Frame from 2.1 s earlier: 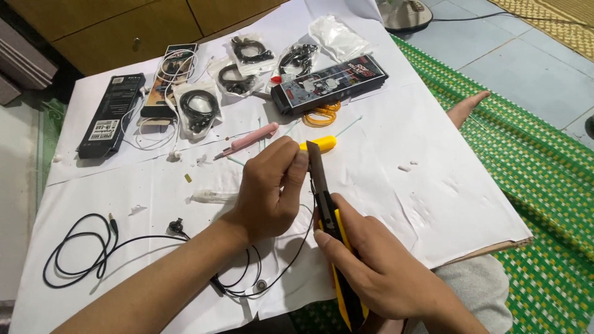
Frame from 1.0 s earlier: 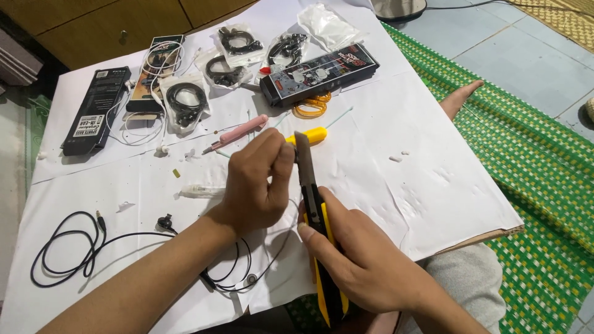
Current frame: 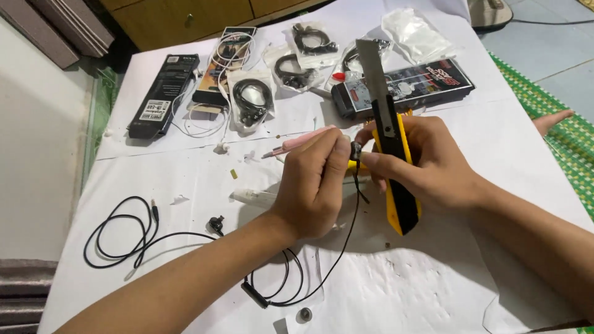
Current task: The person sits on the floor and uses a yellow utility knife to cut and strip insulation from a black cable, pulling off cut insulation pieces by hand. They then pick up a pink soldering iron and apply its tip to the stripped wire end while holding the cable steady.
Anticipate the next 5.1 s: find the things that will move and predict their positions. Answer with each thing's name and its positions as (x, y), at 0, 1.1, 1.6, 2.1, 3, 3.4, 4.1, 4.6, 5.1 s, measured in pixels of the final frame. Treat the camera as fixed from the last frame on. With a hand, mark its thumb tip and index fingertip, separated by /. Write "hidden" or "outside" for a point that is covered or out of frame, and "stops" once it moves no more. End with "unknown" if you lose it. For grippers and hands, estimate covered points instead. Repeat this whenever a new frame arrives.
yellow and black utility knife: (390, 141) (373, 198) (373, 198) (373, 198) (422, 148) (422, 84) (387, 112) (405, 103) (438, 99)
black wired earphones: (253, 293) (242, 299) (246, 297) (245, 301) (257, 302) (258, 307) (248, 287) (242, 294) (319, 305)
low table covered in white paper: (325, 167) (325, 167) (325, 167) (325, 167) (325, 167) (325, 167) (325, 167) (301, 151) (334, 182)
left hand: (346, 146)/(341, 168) (346, 140)/(342, 160) (345, 140)/(353, 162) (342, 143)/(349, 164) (347, 136)/(353, 156) (348, 142)/(344, 164) (351, 148)/(337, 143) (96, 173)/(62, 189) (121, 260)/(70, 262)
right hand: (367, 165)/(356, 145) (526, 292)/(514, 329) unknown

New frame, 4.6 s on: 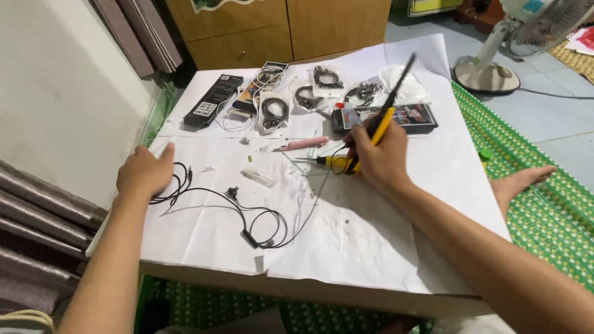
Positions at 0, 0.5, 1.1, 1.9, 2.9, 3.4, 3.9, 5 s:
yellow and black utility knife: (381, 121) (407, 123) (379, 144) (403, 150) (373, 129) (328, 121) (321, 134) (317, 179)
black wired earphones: (250, 238) (305, 274) (248, 255) (278, 252) (267, 241) (277, 240) (272, 245) (271, 242)
low table covered in white paper: (313, 162) (334, 182) (320, 182) (332, 181) (299, 176) stops
left hand: (169, 146)/(143, 155) (175, 199)/(140, 199) (148, 159)/(149, 186) (159, 172)/(153, 180) (255, 118)/(261, 125) (300, 139)/(302, 139) (284, 134)/(285, 132) (283, 138)/(286, 127)
right hand: (354, 128)/(361, 131) (389, 124)/(393, 124) (358, 149)/(353, 158) (384, 142)/(385, 152) (349, 123)/(352, 135) (314, 113)/(318, 123) (306, 121)/(310, 117) (302, 136)/(298, 153)

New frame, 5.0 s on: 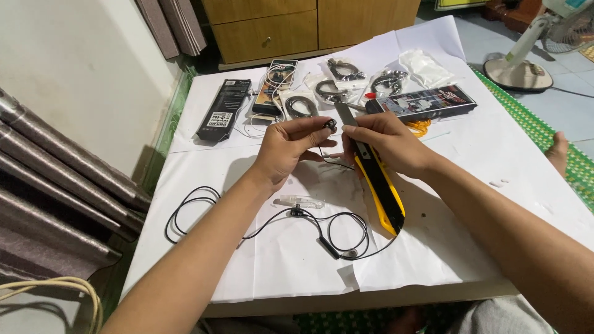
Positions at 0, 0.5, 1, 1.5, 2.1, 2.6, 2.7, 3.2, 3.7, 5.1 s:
yellow and black utility knife: (372, 173) (375, 175) (376, 164) (396, 159) (393, 165) (391, 166) (391, 166) (391, 166) (391, 166) (394, 153)
black wired earphones: (329, 248) (330, 249) (323, 255) (319, 248) stops
left hand: (328, 132)/(327, 119) (327, 129)/(331, 117) (337, 151)/(331, 132) (330, 154)/(324, 142) (335, 159)/(328, 149) (337, 162)/(333, 151) (337, 162)/(333, 152) (336, 163)/(334, 151) (338, 167)/(339, 153) (330, 158)/(333, 145)
right hand: (349, 128)/(346, 147) (350, 129)/(350, 140) (353, 124)/(356, 137) (366, 129)/(357, 134) (368, 167)/(369, 160) (372, 168)/(371, 163) (373, 168)/(373, 164) (373, 168)/(371, 163) (373, 169)/(371, 164) (379, 161)/(394, 160)

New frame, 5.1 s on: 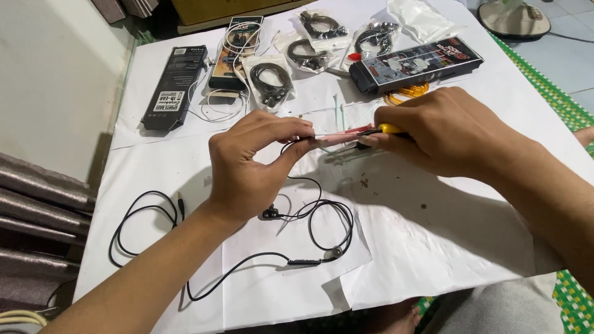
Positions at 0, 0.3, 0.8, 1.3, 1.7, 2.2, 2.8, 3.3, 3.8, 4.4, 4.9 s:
yellow and black utility knife: (392, 129) (393, 129) (382, 136) (382, 132) (376, 135) (372, 138) (370, 137) (369, 138) (367, 140) (375, 138) (372, 141)
left hand: (311, 146)/(312, 130) (312, 144)/(313, 131) (316, 150)/(318, 134) (315, 151)/(309, 110) (308, 150)/(311, 115) (315, 157)/(319, 125) (316, 159)/(318, 132) (310, 158)/(318, 131) (307, 161)/(319, 135) (309, 159)/(314, 140) (312, 165)/(316, 143)
right hand: (373, 140)/(392, 138) (377, 141)/(396, 137) (361, 148)/(379, 140) (365, 144)/(381, 133) (356, 144)/(371, 126) (348, 146)/(372, 129) (349, 146)/(372, 132) (347, 146)/(374, 131) (345, 152)/(372, 137) (353, 147)/(380, 134) (352, 150)/(380, 137)

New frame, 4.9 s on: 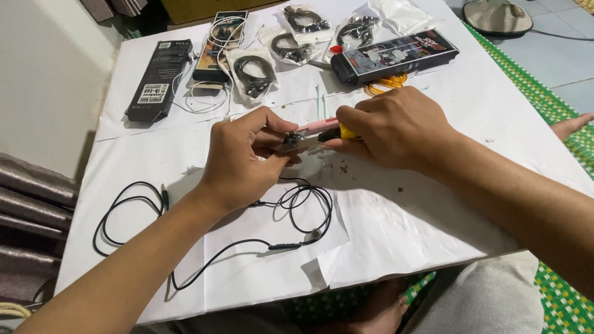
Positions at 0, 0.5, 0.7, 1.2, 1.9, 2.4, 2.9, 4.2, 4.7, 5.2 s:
left hand: (290, 154)/(293, 132) (292, 157)/(293, 141) (290, 155)/(294, 139) (306, 150)/(301, 136) (299, 149)/(299, 134) (301, 153)/(298, 139) (297, 153)/(295, 139) (299, 157)/(299, 141) (299, 157)/(296, 144) (306, 159)/(301, 145)
right hand: (330, 141)/(357, 127) (332, 141)/(354, 132) (335, 140)/(356, 129) (330, 144)/(345, 127) (331, 145)/(346, 131) (336, 147)/(350, 131) (336, 147)/(350, 130) (333, 148)/(350, 137) (334, 149)/(351, 136) (332, 152)/(345, 136)

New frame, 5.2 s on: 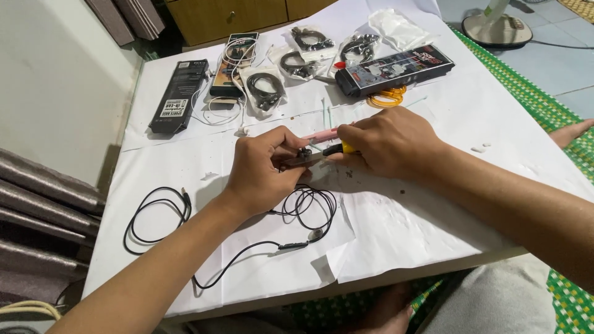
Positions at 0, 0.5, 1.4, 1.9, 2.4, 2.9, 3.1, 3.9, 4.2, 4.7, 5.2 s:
yellow and black utility knife: (350, 147) (351, 148) (349, 149) (349, 145) (353, 140) (379, 137) (404, 153) (413, 136) stops
left hand: (310, 164)/(306, 152) (309, 162)/(306, 150) (317, 159)/(311, 149) (315, 156)/(310, 143) (308, 153)/(312, 132) (314, 155)/(318, 135) (318, 158)/(321, 141) (316, 160)/(315, 143) (317, 163)/(322, 140) (313, 155)/(321, 140) (313, 155)/(310, 146)
right hand: (335, 158)/(348, 144) (337, 157)/(351, 145) (334, 160)/(348, 148) (334, 155)/(344, 143) (337, 153)/(349, 138) (362, 152)/(390, 134) (380, 152)/(416, 140) (366, 182)/(355, 168) (348, 157)/(344, 151) (315, 145)/(321, 158) (319, 136)/(329, 154)

